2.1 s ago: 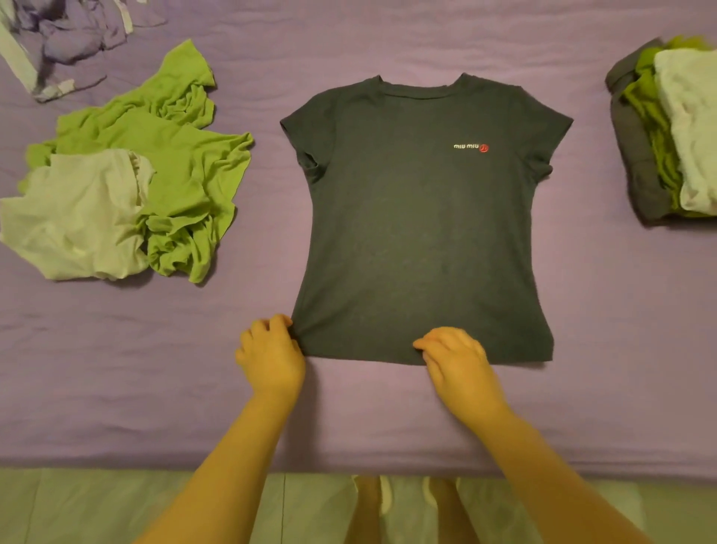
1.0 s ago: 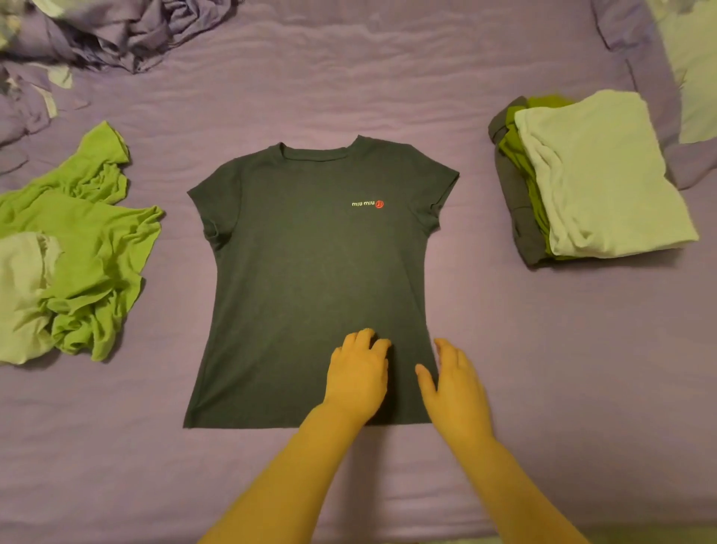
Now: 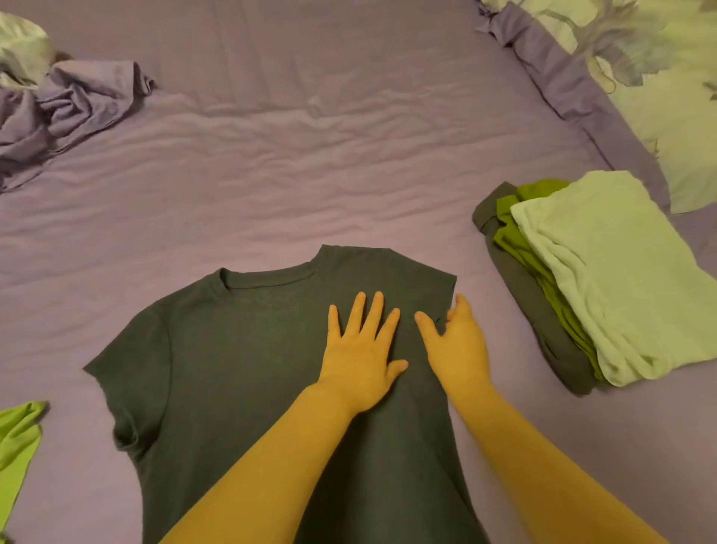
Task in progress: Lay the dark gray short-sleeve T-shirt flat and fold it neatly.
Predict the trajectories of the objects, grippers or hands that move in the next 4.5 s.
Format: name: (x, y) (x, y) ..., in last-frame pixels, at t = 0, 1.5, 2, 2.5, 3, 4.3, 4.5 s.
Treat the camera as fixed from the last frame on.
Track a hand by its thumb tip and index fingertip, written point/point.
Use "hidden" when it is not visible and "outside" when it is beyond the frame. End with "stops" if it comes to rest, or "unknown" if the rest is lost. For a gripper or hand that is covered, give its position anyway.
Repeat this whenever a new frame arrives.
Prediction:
dark gray T-shirt: (297, 432) (330, 412) (327, 412) (339, 433) (339, 433) (318, 398) (313, 375)
left hand: (412, 358)/(395, 301) (134, 351)/(116, 343) (157, 333)/(160, 329) (215, 376)/(188, 338) outside (184, 455)/(189, 438) (152, 367)/(165, 348)
right hand: (419, 313)/(446, 291) (145, 431)/(147, 365) (193, 439)/(193, 375) (238, 468)/(259, 423) outside (377, 389)/(391, 385) (368, 323)/(390, 328)

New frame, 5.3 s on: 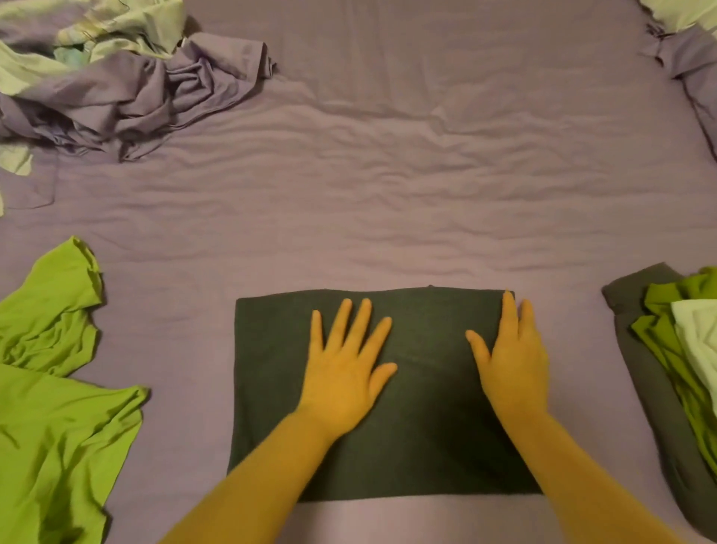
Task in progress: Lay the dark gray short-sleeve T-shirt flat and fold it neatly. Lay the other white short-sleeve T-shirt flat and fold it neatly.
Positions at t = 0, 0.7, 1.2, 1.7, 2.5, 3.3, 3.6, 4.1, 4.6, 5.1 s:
dark gray T-shirt: (387, 393) (361, 390) (310, 394) (308, 390) (678, 452) outside outside stops
left hand: (391, 362)/(381, 321) (425, 362)/(413, 332) (269, 377)/(259, 340) (268, 389)/(244, 385) (668, 429)/(625, 406) outside outside outside/(670, 507) outside unknown
right hand: (471, 331)/(510, 295) (450, 372)/(481, 322) (342, 404)/(341, 350) (336, 400)/(353, 380) outside outside outside outside outside unknown

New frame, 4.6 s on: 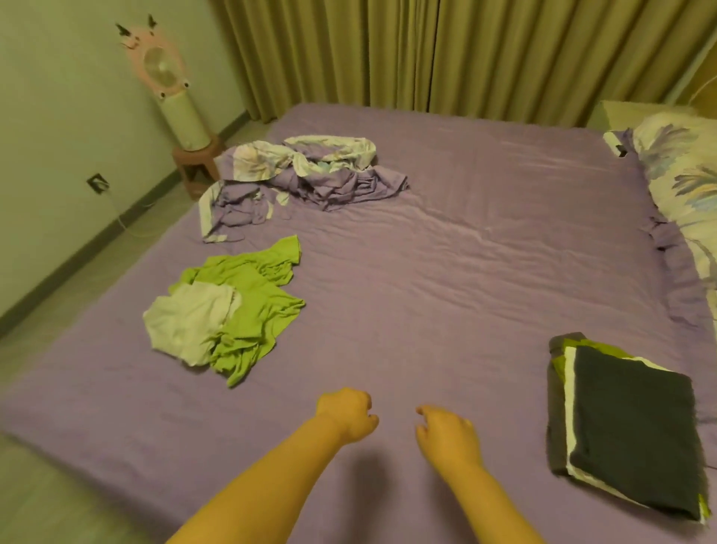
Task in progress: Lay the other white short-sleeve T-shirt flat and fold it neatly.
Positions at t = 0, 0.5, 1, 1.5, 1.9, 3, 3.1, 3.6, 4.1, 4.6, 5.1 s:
white V-neck T-shirt: (190, 321) (190, 321) (190, 321) (190, 321) (195, 319) (176, 267) (173, 258) (221, 276) (255, 255) (251, 226) (233, 272)
left hand: (374, 412)/(364, 400) (195, 389)/(203, 379) (132, 401)/(141, 391) (147, 342)/(154, 350) (194, 318)/(200, 326) (128, 181)/(133, 185) (107, 154)/(118, 159) (92, 116)/(91, 111) (130, 48)/(135, 29) outside (93, 20)/(108, 35)
right hand: (419, 417)/(415, 400) (237, 393)/(248, 371) (171, 399)/(183, 374) (180, 356)/(198, 342) (198, 333)/(214, 323) (157, 236)/(164, 219) (152, 224)/(153, 223) (170, 129)/(178, 146) (262, 64)/(254, 75) (309, 53)/(321, 68) (225, 191)/(255, 170)

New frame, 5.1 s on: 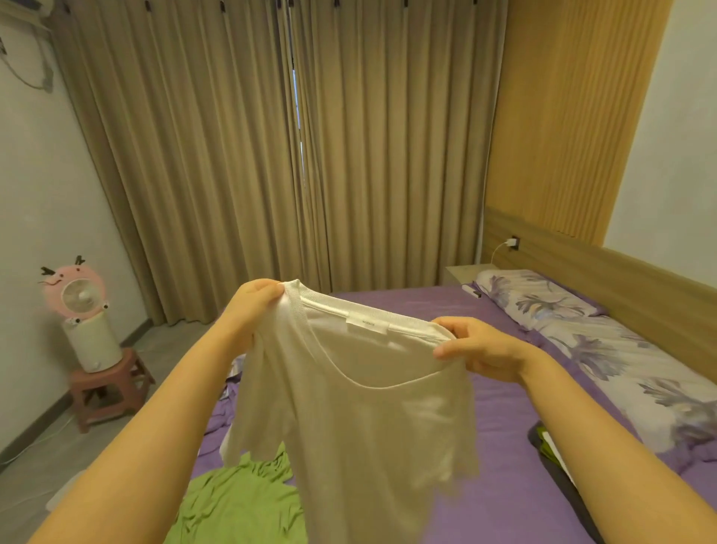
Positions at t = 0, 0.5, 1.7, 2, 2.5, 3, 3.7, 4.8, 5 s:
white V-neck T-shirt: (364, 432) (363, 458) (354, 484) (356, 500) outside outside outside (429, 512) (428, 516)
left hand: (282, 288)/(294, 294) (374, 352)/(374, 331) (367, 357)/(353, 382) (392, 368)/(363, 390) (408, 374)/(402, 403) (390, 401)/(352, 453) (363, 532)/(368, 534) (389, 448)/(384, 441) (455, 483)/(456, 463)
right hand: (429, 358)/(416, 346) (378, 359)/(381, 353) (405, 387)/(405, 390) (431, 378)/(423, 373) (464, 395)/(453, 402) (569, 418)/(569, 434) (504, 538)/outside (453, 457)/(456, 449) (471, 472)/(476, 465)

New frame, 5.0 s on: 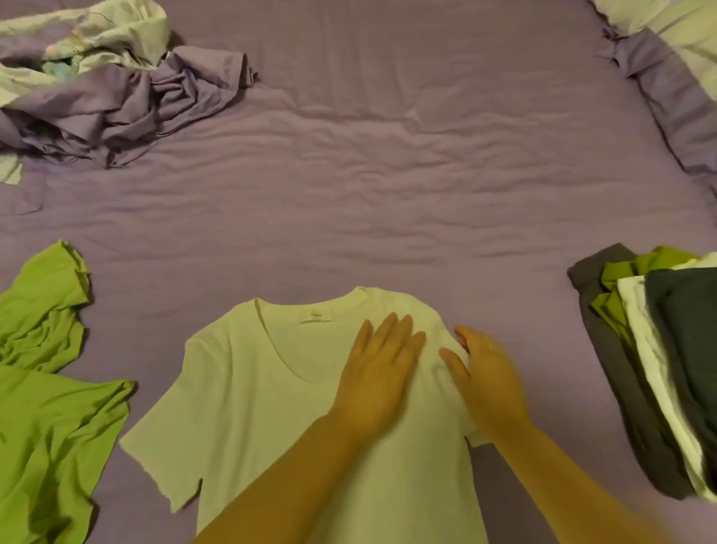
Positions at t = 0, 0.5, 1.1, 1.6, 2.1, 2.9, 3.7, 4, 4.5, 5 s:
white V-neck T-shirt: (336, 454) (339, 441) (338, 451) (347, 456) (365, 448) (339, 455) (364, 448) (364, 438) (373, 439) (373, 439)
left hand: (406, 373)/(416, 335) (441, 354)/(410, 297) (457, 360)/(466, 333) (444, 342)/(464, 321) (455, 314)/(443, 306) (424, 391)/(415, 354) (200, 389)/(177, 371) (170, 404)/(159, 402) (150, 422)/(136, 383) outside
right hand: (444, 349)/(455, 328) (486, 349)/(493, 333) (484, 396)/(480, 371) (497, 385)/(505, 384) (511, 365)/(514, 367) (455, 393)/(447, 374) (219, 417)/(236, 379) (202, 419)/(216, 360) (180, 442)/(196, 380) outside

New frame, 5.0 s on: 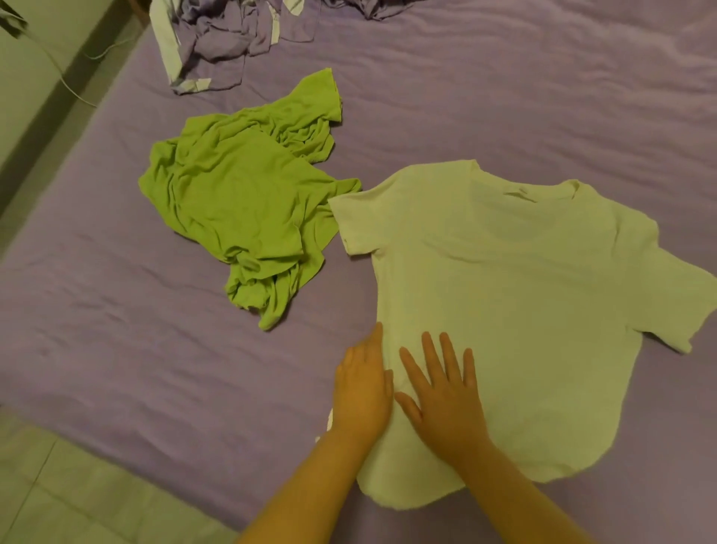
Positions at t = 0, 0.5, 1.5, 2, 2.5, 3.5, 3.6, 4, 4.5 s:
white V-neck T-shirt: (504, 325) (489, 327) (471, 334) (475, 311) (492, 336) (493, 380) (493, 380) (493, 380) (491, 396)
left hand: (389, 364)/(375, 322) (365, 413)/(337, 424) (484, 535)/(492, 511) (458, 395)/(465, 400) (520, 455)/(530, 462) (488, 518)/(494, 488) (472, 502)/(476, 476) (387, 467)/(358, 417) (331, 467)/(329, 484)
right hand: (401, 382)/(411, 359) (432, 427)/(439, 414) (554, 504)/(558, 462) (551, 415)/(548, 414) (559, 501)/(556, 438) outside/(603, 516) (600, 520)/(603, 481) outside/(583, 495) outside/(452, 506)

